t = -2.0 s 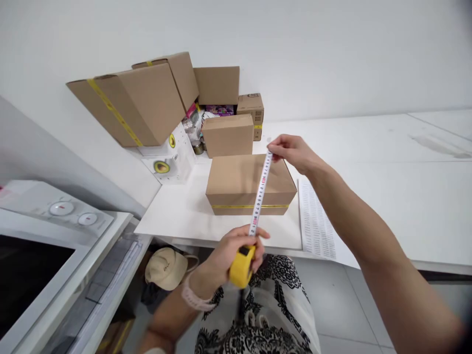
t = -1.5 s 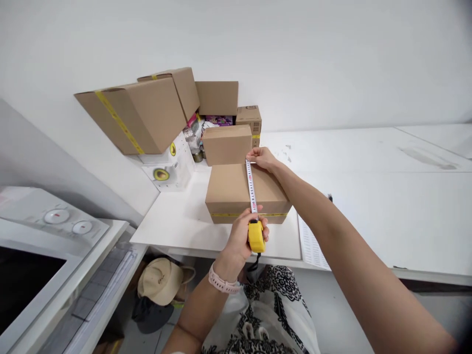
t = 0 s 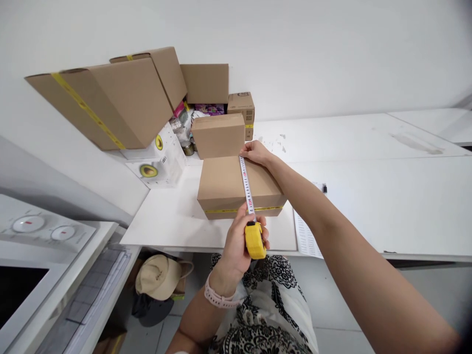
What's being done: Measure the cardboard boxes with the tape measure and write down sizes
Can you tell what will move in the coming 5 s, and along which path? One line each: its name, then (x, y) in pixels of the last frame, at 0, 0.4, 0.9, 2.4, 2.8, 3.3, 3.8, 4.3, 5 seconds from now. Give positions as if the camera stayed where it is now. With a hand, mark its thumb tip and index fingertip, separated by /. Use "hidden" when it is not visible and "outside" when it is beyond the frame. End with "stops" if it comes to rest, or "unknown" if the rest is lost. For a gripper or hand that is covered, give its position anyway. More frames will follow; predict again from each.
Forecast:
cardboard box with yellow tape: (241, 187) (241, 187) (241, 187) (254, 176) stops
yellow tape measure: (254, 240) (249, 241) (232, 249) (228, 224) (239, 203) (241, 199) (245, 195) (245, 193) (248, 196)
left hand: (257, 214)/(254, 204) (254, 216)/(250, 201) (241, 219)/(235, 226) (239, 203)/(238, 204) (246, 192)/(252, 189) (249, 189)/(257, 186) (254, 180)/(259, 177) stops
right hand: (235, 156)/(243, 154) (236, 156)/(243, 154) (246, 142)/(252, 144) (294, 156)/(289, 149) (269, 154)/(254, 141) (259, 149)/(249, 145) (259, 148)/(249, 146) (258, 149)/(250, 147) (262, 148)/(251, 148)

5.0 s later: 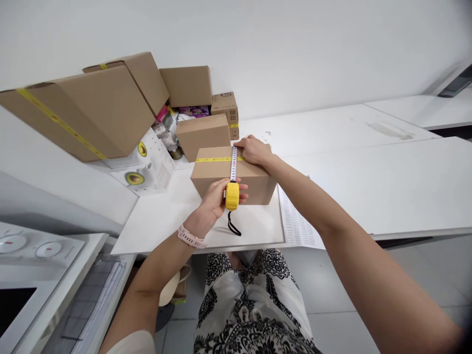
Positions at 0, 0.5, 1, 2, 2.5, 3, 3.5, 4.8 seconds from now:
cardboard box with yellow tape: (234, 175) (234, 175) (234, 175) (231, 163) (227, 176) stops
yellow tape measure: (232, 196) (233, 194) (234, 194) (184, 203) (181, 213) (244, 217) (266, 217) hidden
black and clear pen: hidden hidden hidden (311, 190) (311, 190) (311, 190) (313, 182) (339, 165)
left hand: (234, 181)/(240, 180) (236, 180)/(240, 180) (236, 181)/(239, 180) (187, 183)/(180, 188) (180, 191)/(178, 197) (253, 211)/(256, 213) (263, 205)/(266, 200) unknown
right hand: (243, 148)/(233, 148) (243, 148)/(233, 148) (242, 148)/(233, 146) (267, 183)/(261, 166) (276, 189)/(274, 179) (316, 193)/(322, 198) (309, 191)/(302, 188) (312, 176)/(314, 182)

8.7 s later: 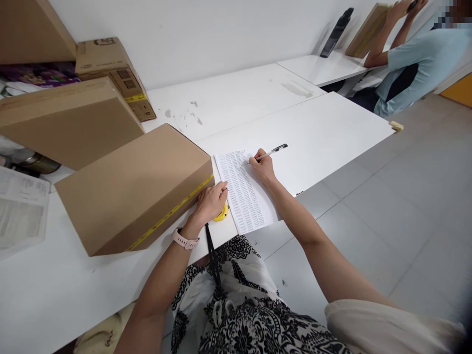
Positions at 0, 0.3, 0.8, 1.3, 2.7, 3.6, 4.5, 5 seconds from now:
cardboard box with yellow tape: (135, 190) (135, 190) (135, 190) (135, 190) (135, 190) (135, 190) (135, 190) (132, 215)
yellow tape measure: (221, 211) (221, 211) (221, 211) (222, 211) (174, 301) outside outside outside
black and clear pen: (268, 153) (269, 153) (270, 153) (270, 153) (230, 175) stops
left hand: (226, 191)/(230, 191) (226, 191)/(229, 192) (225, 191)/(230, 192) (226, 191)/(230, 192) (185, 248)/(187, 254) (127, 325)/(126, 327) (49, 240)/(59, 241) (43, 249)/(36, 255)
right hand: (252, 160)/(258, 161) (253, 160)/(258, 161) (253, 160)/(259, 160) (254, 160)/(259, 160) (248, 161)/(242, 159) (206, 196)/(214, 204) (187, 145)/(187, 144) (186, 161)/(190, 158)

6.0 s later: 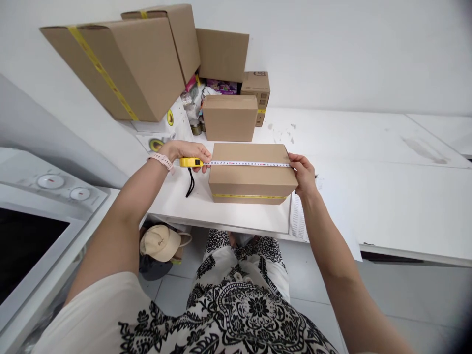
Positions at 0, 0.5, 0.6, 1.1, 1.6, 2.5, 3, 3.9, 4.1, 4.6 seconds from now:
yellow tape measure: (190, 162) (190, 162) (190, 163) (191, 163) (189, 165) (260, 239) (262, 243) (255, 229) (255, 227) (255, 225)
left hand: (213, 166)/(206, 167) (212, 166)/(207, 168) (211, 167)/(207, 168) (212, 166)/(207, 168) (211, 168)/(206, 168) (267, 211)/(259, 209) (269, 213)/(257, 198) (264, 206)/(254, 186) (262, 205)/(255, 187) (263, 201)/(256, 187)
right hand: (290, 164)/(291, 158) (290, 164)/(291, 161) (290, 164)/(291, 161) (290, 164)/(291, 161) (292, 163)/(293, 160) (248, 140)/(249, 141) stops

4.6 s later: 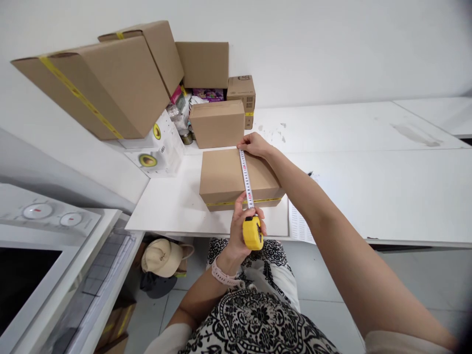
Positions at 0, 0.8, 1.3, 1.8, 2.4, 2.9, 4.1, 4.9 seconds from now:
cardboard box with yellow tape: (240, 180) (247, 180) (252, 189) (246, 187) stops
yellow tape measure: (252, 232) (205, 230) (185, 211) (234, 261) (249, 256) (251, 251) (255, 248) (255, 249)
left hand: (256, 208)/(249, 193) (205, 207)/(203, 203) (190, 187)/(190, 180) (249, 227)/(250, 219) (261, 226)/(265, 217) (258, 220)/(254, 201) (262, 218)/(253, 199) (262, 219)/(253, 200)
right hand: (238, 148)/(240, 150) (289, 194)/(280, 184) (291, 172)/(292, 163) (277, 147)/(266, 145) (249, 153)/(242, 155) (246, 156)/(241, 154) stops

